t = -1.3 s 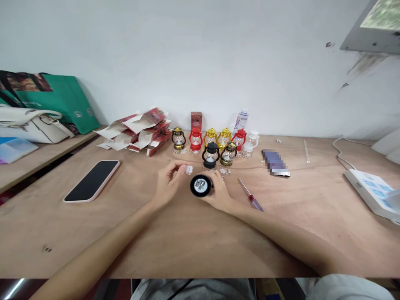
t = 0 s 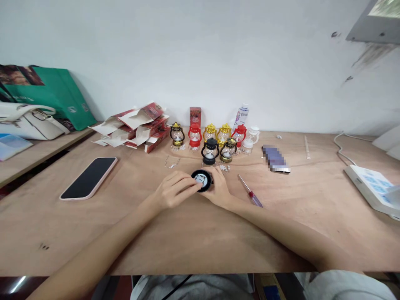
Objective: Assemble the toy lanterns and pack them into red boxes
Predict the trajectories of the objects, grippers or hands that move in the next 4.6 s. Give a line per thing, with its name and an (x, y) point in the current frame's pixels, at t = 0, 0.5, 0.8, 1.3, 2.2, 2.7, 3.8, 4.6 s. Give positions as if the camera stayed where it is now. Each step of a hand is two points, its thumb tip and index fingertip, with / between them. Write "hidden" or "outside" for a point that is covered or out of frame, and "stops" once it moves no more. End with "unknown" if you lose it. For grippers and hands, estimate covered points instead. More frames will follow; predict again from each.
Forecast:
left hand: (191, 189)/(203, 188) (193, 191)/(205, 189) (196, 188)/(203, 188) (199, 187)/(203, 183) (174, 166)/(172, 167) (172, 166)/(170, 169) (195, 180)/(194, 182) (168, 165)/(168, 167)

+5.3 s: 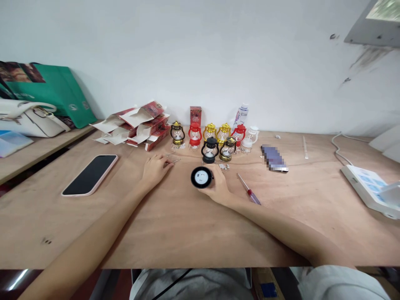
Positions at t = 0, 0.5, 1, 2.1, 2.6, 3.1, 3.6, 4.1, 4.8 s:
left hand: (172, 163)/(170, 165) (174, 165)/(172, 168) (185, 175)/(186, 177) (195, 178)/(195, 181) (193, 176)/(194, 180) (194, 179)/(195, 179) (198, 183)/(188, 176) (198, 186)/(203, 180) (181, 173)/(189, 164)
right hand: (196, 185)/(200, 171) (195, 185)/(201, 171) (195, 186)/(200, 172) (194, 188)/(198, 174) (194, 187)/(197, 175) (194, 188)/(198, 174) (193, 188)/(196, 175) (199, 189)/(186, 192) (193, 184)/(196, 168)

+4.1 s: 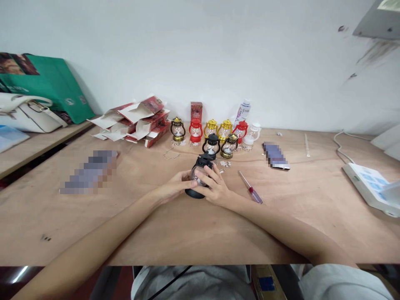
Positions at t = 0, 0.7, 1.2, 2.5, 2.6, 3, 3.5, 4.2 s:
black toy lantern: (200, 176) (196, 172) (193, 173) (200, 167) stops
thin wire lantern handle: (170, 155) (170, 155) hidden (195, 144) stops
left hand: (200, 183)/(204, 178) (182, 171)/(190, 161) (170, 159)/(169, 160) (198, 145)/(190, 147) (198, 143)/(190, 145) (197, 141)/(190, 143) (199, 145)/(191, 146) (194, 148)/(192, 147)
right hand: (200, 186)/(187, 190) (193, 181)/(197, 165) (192, 184)/(194, 167) (198, 173)/(197, 161) (198, 173)/(197, 159) stops

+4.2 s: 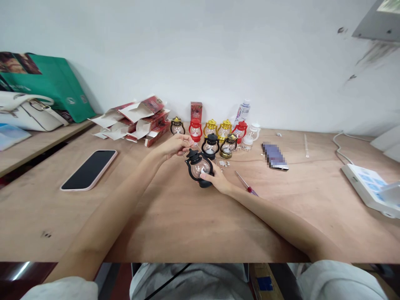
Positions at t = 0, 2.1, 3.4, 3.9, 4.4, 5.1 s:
red cardboard box: hidden (151, 130) (194, 202) (196, 171) (192, 178) (195, 192)
left hand: (193, 147)/(191, 147) (156, 133)/(155, 130) (172, 211)/(179, 180) (190, 192)/(186, 153) (184, 194)/(182, 163) (192, 193)/(185, 185)
right hand: (199, 175)/(196, 160) (196, 183)/(197, 162) (186, 229)/(197, 181) (212, 187)/(217, 142) (194, 202)/(201, 167) (201, 214)/(206, 189)

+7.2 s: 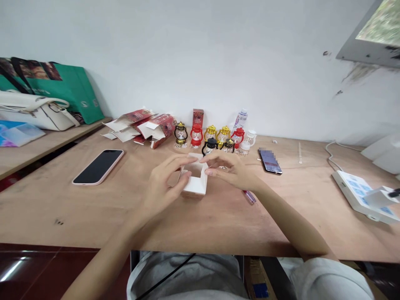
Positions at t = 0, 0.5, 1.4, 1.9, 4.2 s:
left hand: (191, 174)/(197, 161) (204, 187)/(202, 160) (208, 188)/(195, 156) (207, 185)/(193, 154) (200, 188)/(191, 156)
right hand: (207, 173)/(201, 165) (206, 166)/(199, 155) (208, 167)/(204, 164) (202, 175)/(199, 170) (200, 164)/(203, 182)

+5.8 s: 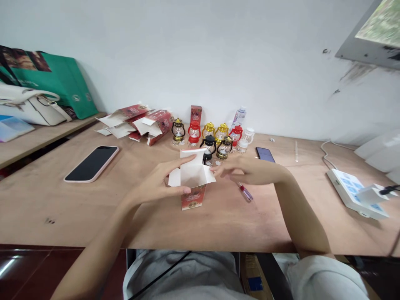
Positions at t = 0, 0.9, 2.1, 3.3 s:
black toy lantern: (207, 158) (240, 129) (203, 182) hidden
red cardboard box: (193, 183) (198, 183) (202, 188) (203, 188)
left hand: (192, 189)/(194, 158) (194, 194)/(197, 159) (204, 196)/(204, 162) (200, 188)/(212, 175)

